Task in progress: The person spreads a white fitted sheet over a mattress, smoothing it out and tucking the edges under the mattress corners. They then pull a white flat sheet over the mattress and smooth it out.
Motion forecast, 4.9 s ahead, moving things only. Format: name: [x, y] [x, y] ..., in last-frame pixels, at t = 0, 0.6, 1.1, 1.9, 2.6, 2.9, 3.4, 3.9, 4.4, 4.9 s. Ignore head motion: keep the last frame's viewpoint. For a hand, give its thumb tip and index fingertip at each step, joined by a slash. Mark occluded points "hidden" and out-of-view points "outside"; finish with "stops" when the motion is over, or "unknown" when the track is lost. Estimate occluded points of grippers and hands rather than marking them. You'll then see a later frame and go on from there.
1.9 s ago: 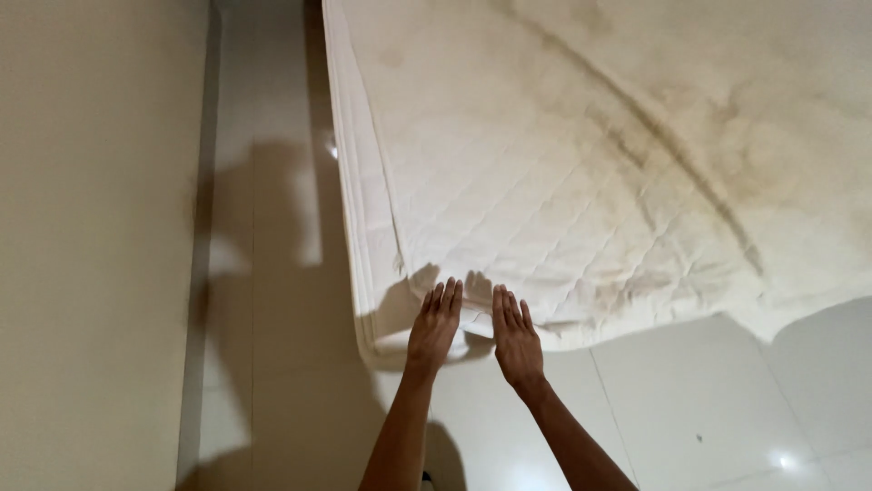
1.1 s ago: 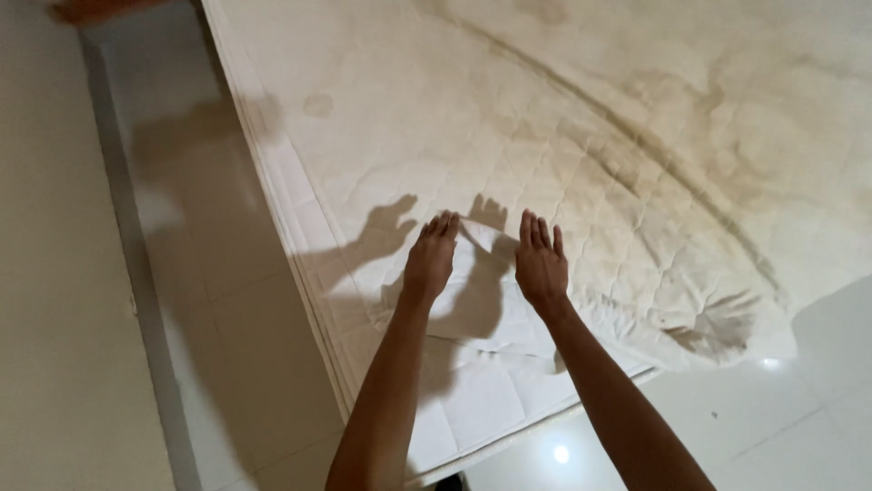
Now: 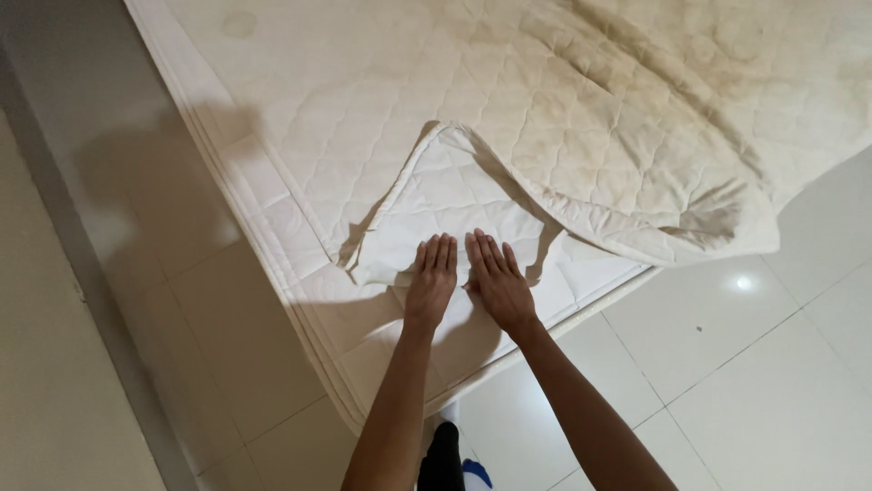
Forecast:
stained white quilted mattress cover: [531, 102] [561, 97] [555, 113] [537, 153] [546, 177] [537, 183] [523, 180] [538, 206] [533, 217] [558, 219]
left hand: [447, 272]/[452, 239] [423, 322]/[430, 298] [469, 383]/[467, 349] [426, 438]/[448, 398] [417, 477]/[433, 433] [420, 449]/[430, 420] [434, 414]/[433, 372] [424, 387]/[437, 355] [401, 419]/[415, 387] [398, 448]/[412, 414]
right hand: [463, 287]/[471, 239] [492, 290]/[483, 256] [495, 333]/[482, 294] [476, 403]/[473, 374] [455, 466]/[467, 433] [464, 462]/[483, 460] [449, 432]/[466, 375] [452, 423]/[447, 376] [421, 451]/[421, 406] [416, 486]/[417, 438]

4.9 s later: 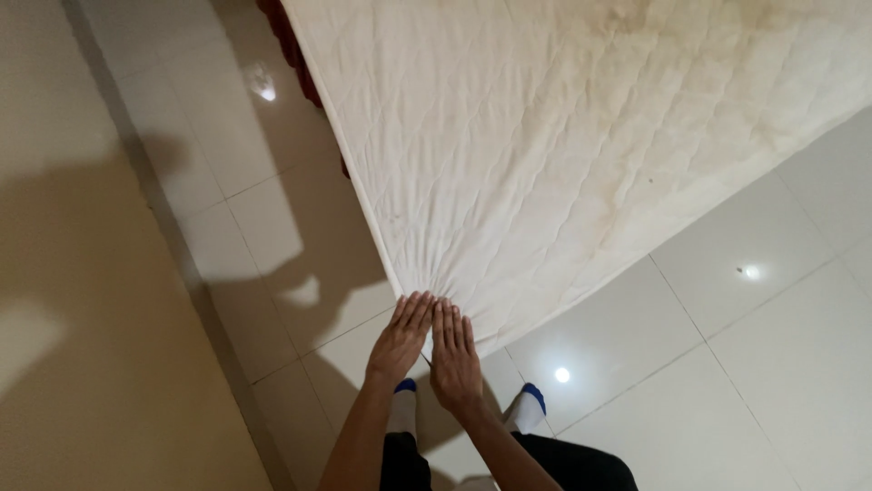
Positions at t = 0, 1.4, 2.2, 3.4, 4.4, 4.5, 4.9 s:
stained white quilted mattress cover: [559, 123] outside stops
left hand: [422, 330]/[433, 300] [434, 285]/[438, 233] [529, 128]/[499, 60] [834, 35]/outside outside outside outside
right hand: [440, 350]/[440, 306] [512, 267]/[526, 212] [645, 98]/[679, 10] outside outside outside outside

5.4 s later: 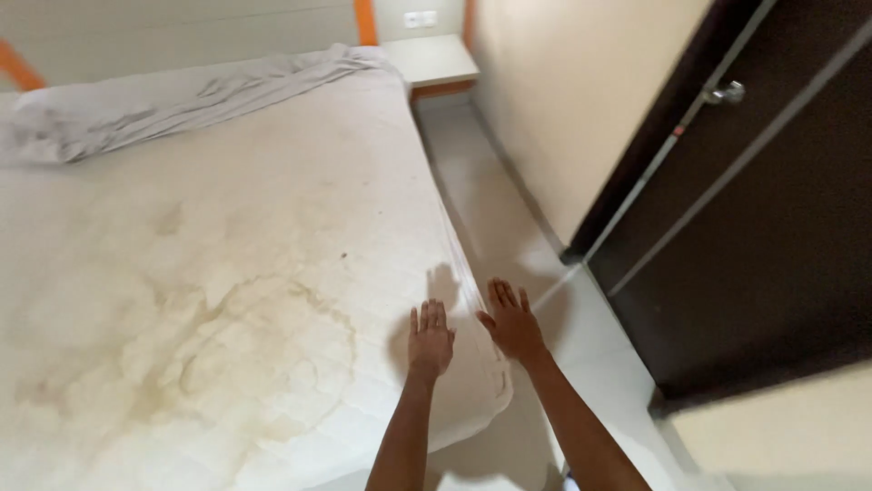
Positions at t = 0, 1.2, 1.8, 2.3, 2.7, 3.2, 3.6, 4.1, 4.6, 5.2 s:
stained white quilted mattress cover: [218, 266] [218, 266] [297, 235] [295, 230] [299, 223] [301, 253] [290, 226] stops
left hand: [453, 327]/[438, 301] [476, 317]/[450, 312] [454, 317]/[432, 307] [464, 303]/[441, 298] [466, 305]/[449, 301] [475, 292]/[455, 285] [479, 264]/[458, 263] [458, 219]/[436, 215] [441, 201]/[421, 197] [430, 210]/[406, 213]
right hand: [477, 312]/[493, 279] [480, 296]/[460, 272] [454, 293]/[432, 288] [461, 286]/[442, 293] [471, 286]/[452, 288] [463, 272]/[444, 264] [479, 255]/[456, 245] [463, 203]/[441, 187] [440, 185]/[420, 172] [434, 196]/[410, 191]

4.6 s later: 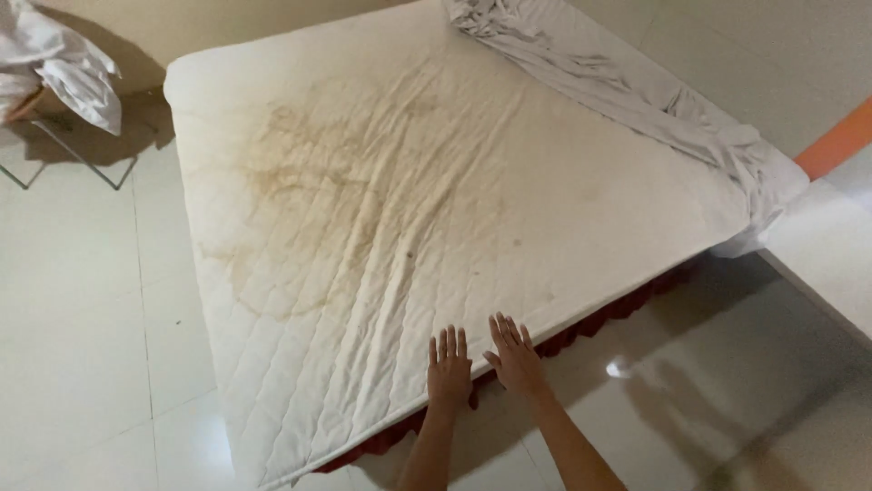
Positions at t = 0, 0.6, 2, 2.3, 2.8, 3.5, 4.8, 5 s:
stained white quilted mattress cover: [409, 211] [409, 211] [448, 226] [458, 229] [474, 228] [476, 223] [536, 157] [536, 157]
left hand: [467, 358]/[457, 327] [493, 352]/[473, 321] [525, 330]/[508, 309] [569, 313]/[540, 286] [556, 305]/[552, 281] [557, 314]/[553, 289] [630, 250]/[605, 236] [649, 263]/[626, 246]
right hand: [482, 348]/[490, 314] [507, 351]/[496, 315] [536, 329]/[536, 296] [563, 308]/[569, 272] [570, 297]/[569, 270] [579, 300]/[569, 280] [664, 245]/[657, 213] [686, 258]/[669, 223]

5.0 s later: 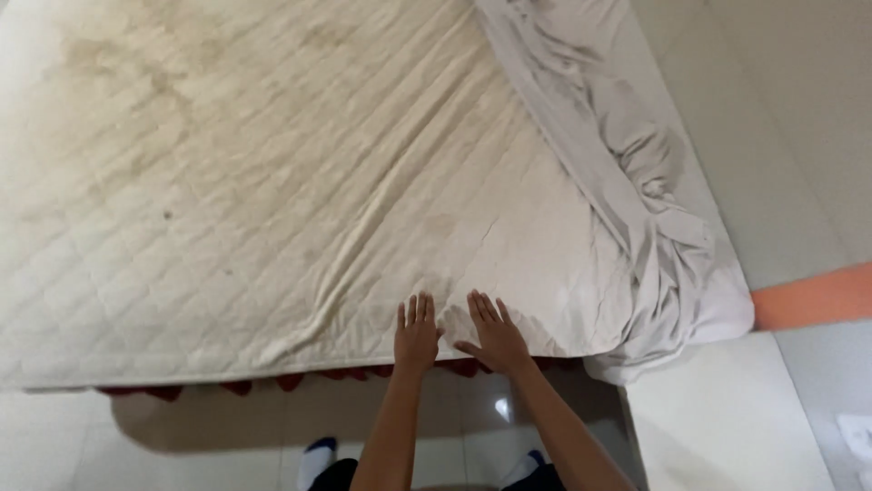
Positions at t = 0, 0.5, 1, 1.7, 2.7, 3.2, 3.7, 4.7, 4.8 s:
stained white quilted mattress cover: [259, 170] [319, 205] [314, 212] [350, 142] stops
plain off-white bed sheet: [620, 157] [620, 157] [620, 157] [620, 157] [620, 157] [620, 157] [620, 157] [624, 111] [616, 119]
left hand: [439, 330]/[426, 300] [455, 351]/[447, 315] [458, 360]/[463, 332] [530, 344]/[499, 308] [537, 368]/[529, 335] [539, 316]/[544, 281] [587, 280]/[604, 245] [674, 219]/[690, 206] [675, 222]/[690, 213]
right hand: [452, 347]/[471, 298] [469, 362]/[475, 312] [482, 355]/[470, 332] [537, 363]/[548, 306] [564, 384]/[576, 344] [567, 314]/[609, 284] [611, 291]/[664, 273] [666, 226]/[697, 215] [665, 223]/[699, 211]

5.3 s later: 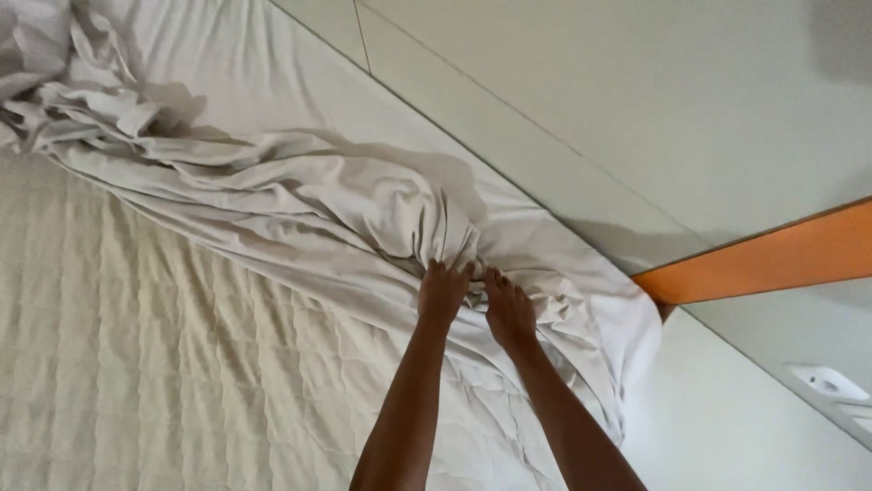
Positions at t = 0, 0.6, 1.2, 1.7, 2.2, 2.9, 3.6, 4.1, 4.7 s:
plain off-white bed sheet: [341, 198] [276, 260] [197, 439] outside outside outside outside outside outside
left hand: [460, 281]/[467, 264] [482, 346]/[486, 315] outside outside outside outside outside outside outside
right hand: [497, 298]/[492, 270] [501, 423]/[492, 386] outside outside outside outside outside outside outside

